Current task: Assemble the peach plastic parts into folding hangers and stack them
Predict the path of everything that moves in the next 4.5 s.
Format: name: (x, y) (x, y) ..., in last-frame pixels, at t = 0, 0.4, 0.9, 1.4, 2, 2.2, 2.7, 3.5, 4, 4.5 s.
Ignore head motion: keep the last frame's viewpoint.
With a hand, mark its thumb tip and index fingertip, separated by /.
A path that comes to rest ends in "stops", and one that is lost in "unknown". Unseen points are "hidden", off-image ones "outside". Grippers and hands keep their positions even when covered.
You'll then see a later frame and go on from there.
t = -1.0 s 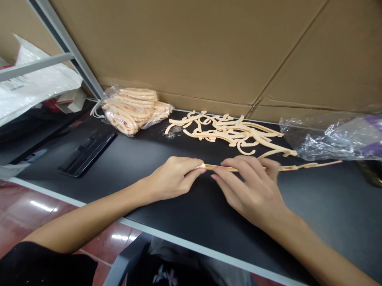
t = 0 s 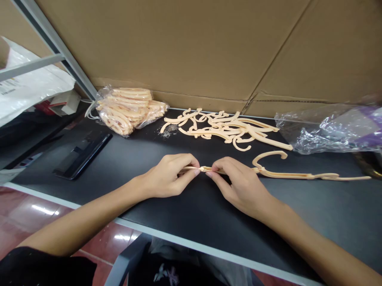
peach folding hanger: (260, 170) (260, 170) (257, 170) (260, 169) (261, 170) (261, 169) (262, 171) (257, 178) (256, 175) (271, 179)
peach hanger end piece: (193, 168) (198, 171) (199, 172) (199, 169) (194, 167) (198, 168) (200, 172) (202, 172) (198, 168) (203, 177)
left hand: (197, 170)/(196, 172) (197, 172)/(199, 177) (197, 175)/(204, 176) (197, 170)/(198, 175) (196, 170)/(195, 170) (197, 171)/(199, 174) (197, 173)/(201, 176) (199, 174)/(202, 175) (204, 176)/(202, 173) (206, 182)/(205, 185)
right hand: (210, 173)/(212, 175) (211, 174)/(211, 179) (209, 175)/(209, 180) (211, 173)/(211, 177) (212, 173)/(213, 178) (213, 172)/(213, 176) (213, 175)/(214, 179) (209, 176)/(211, 184) (212, 175)/(211, 180) (213, 177)/(207, 185)

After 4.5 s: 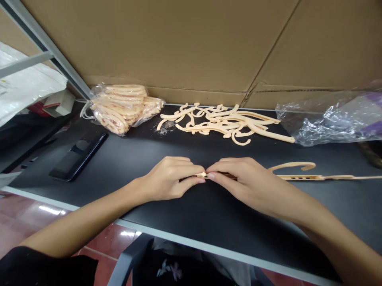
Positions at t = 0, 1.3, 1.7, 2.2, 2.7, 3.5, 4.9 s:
peach folding hanger: (272, 175) (277, 182) (275, 181) (267, 179) (267, 180) (267, 181) (265, 175)
peach hanger end piece: (201, 175) (197, 161) (199, 164) (199, 170) (199, 172) (197, 176) (196, 176)
left hand: (204, 180)/(203, 183) (197, 164)/(197, 166) (195, 167)/(199, 167) (194, 173)/(197, 175) (193, 174)/(196, 177) (194, 176)/(189, 184) (192, 175)/(187, 183)
right hand: (211, 174)/(205, 183) (214, 162)/(214, 176) (213, 165)/(213, 179) (211, 168)/(217, 184) (210, 170)/(212, 186) (210, 174)/(211, 188) (206, 178)/(203, 186)

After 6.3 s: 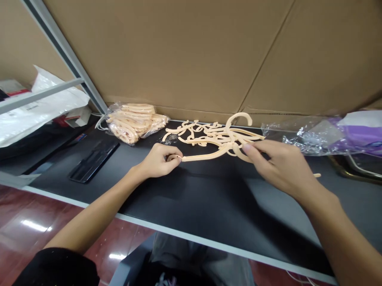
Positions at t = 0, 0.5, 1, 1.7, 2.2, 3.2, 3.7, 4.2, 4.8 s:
peach folding hanger: (231, 145) (221, 146) (208, 168) (212, 166) (212, 166) (212, 166) (206, 171) (212, 179) (211, 181)
peach hanger end piece: (174, 157) (158, 161) (148, 181) (154, 176) (154, 176) (154, 176) (159, 169) (180, 165) (187, 176)
left hand: (180, 158)/(180, 162) (182, 162)/(185, 161) (174, 181)/(178, 179) (165, 219)/(171, 191) (165, 219)/(170, 190) (165, 209)/(167, 182) (161, 172)/(161, 172) (182, 184)/(184, 167) (181, 188)/(185, 176)
right hand: (245, 148)/(242, 152) (232, 161)/(235, 172) (222, 179)/(220, 179) (268, 235)/(270, 202) (267, 236)/(269, 199) (283, 219)/(280, 196) (266, 181)/(261, 176) (264, 180)/(255, 176) (264, 180)/(256, 177)

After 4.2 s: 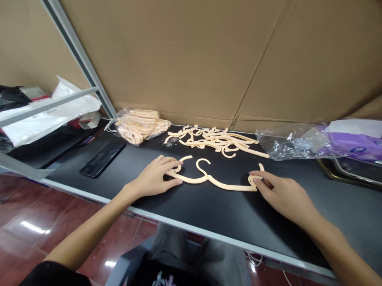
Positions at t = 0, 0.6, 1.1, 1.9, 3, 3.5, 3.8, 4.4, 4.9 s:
peach folding hanger: (208, 176) (207, 179) (208, 182) (207, 183) (208, 183) (208, 185) (221, 189) (223, 182) (221, 180)
peach hanger end piece: (180, 163) (185, 173) (187, 173) (187, 173) (186, 174) (183, 170) (164, 167) (166, 174) (171, 176)
left hand: (181, 180)/(183, 165) (180, 184)/(184, 173) (180, 183)/(188, 174) (179, 183)/(189, 173) (179, 184)/(186, 172) (184, 176)/(181, 180) (170, 167)/(160, 160) (167, 174)/(164, 176) (176, 184)/(180, 176)
right hand: (256, 180)/(249, 177) (256, 179)/(250, 178) (246, 177)/(238, 176) (230, 196)/(223, 180) (232, 192)/(226, 178) (238, 180)/(235, 172) unknown

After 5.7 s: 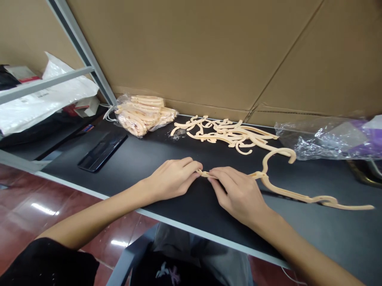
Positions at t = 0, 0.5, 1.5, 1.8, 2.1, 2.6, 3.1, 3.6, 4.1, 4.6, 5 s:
peach folding hanger: (263, 176) (261, 187) (262, 188) (265, 189) (261, 190) (264, 192) (266, 193) (267, 195) (264, 188) (264, 187) (269, 188)
peach hanger end piece: (199, 172) (201, 179) (196, 175) (199, 176) (196, 177) (200, 182) (202, 185) (198, 182) (201, 176) (201, 165) (198, 170)
left hand: (197, 174)/(199, 171) (198, 177)/(198, 182) (197, 176)/(197, 181) (197, 176)/(197, 179) (197, 178)/(194, 183) (197, 179)/(197, 181) (199, 184)/(199, 185) (198, 182)/(195, 187) (201, 187)/(205, 181) (203, 169)/(202, 169) (206, 167)/(207, 174)
right hand: (213, 177)/(208, 177) (208, 180)/(208, 187) (206, 183)/(207, 189) (208, 182)/(208, 188) (207, 185)/(207, 192) (212, 183)/(207, 183) (212, 183)/(207, 193) (213, 183)/(209, 197) (217, 175)/(212, 186) (217, 173)/(213, 184) (220, 172)/(214, 181)

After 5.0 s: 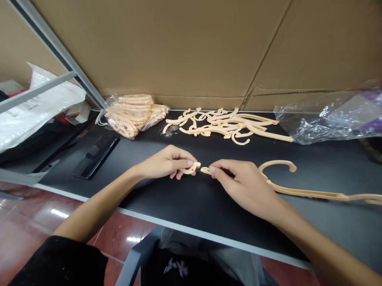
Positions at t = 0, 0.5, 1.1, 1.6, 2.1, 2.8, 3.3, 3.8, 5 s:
peach folding hanger: (267, 181) (262, 179) (261, 178) (261, 177) (259, 177) (258, 178) (260, 177) (264, 180) (223, 160)
peach hanger end piece: (190, 168) (200, 173) (202, 173) (199, 169) (201, 175) (202, 174) (201, 174) (201, 179) (173, 158)
left hand: (197, 164)/(201, 172) (196, 173)/(199, 178) (194, 173)/(195, 180) (194, 171)/(196, 174) (191, 172)/(195, 175) (195, 175)/(196, 173) (197, 177)/(192, 180) (199, 178)/(197, 182) (181, 159)/(185, 157)
right hand: (214, 169)/(209, 178) (210, 172)/(207, 182) (211, 172)/(209, 183) (210, 175)/(209, 177) (211, 178)/(210, 182) (211, 177)/(210, 182) (211, 176)/(207, 178) (208, 178)/(203, 186) (301, 175)/(294, 174)

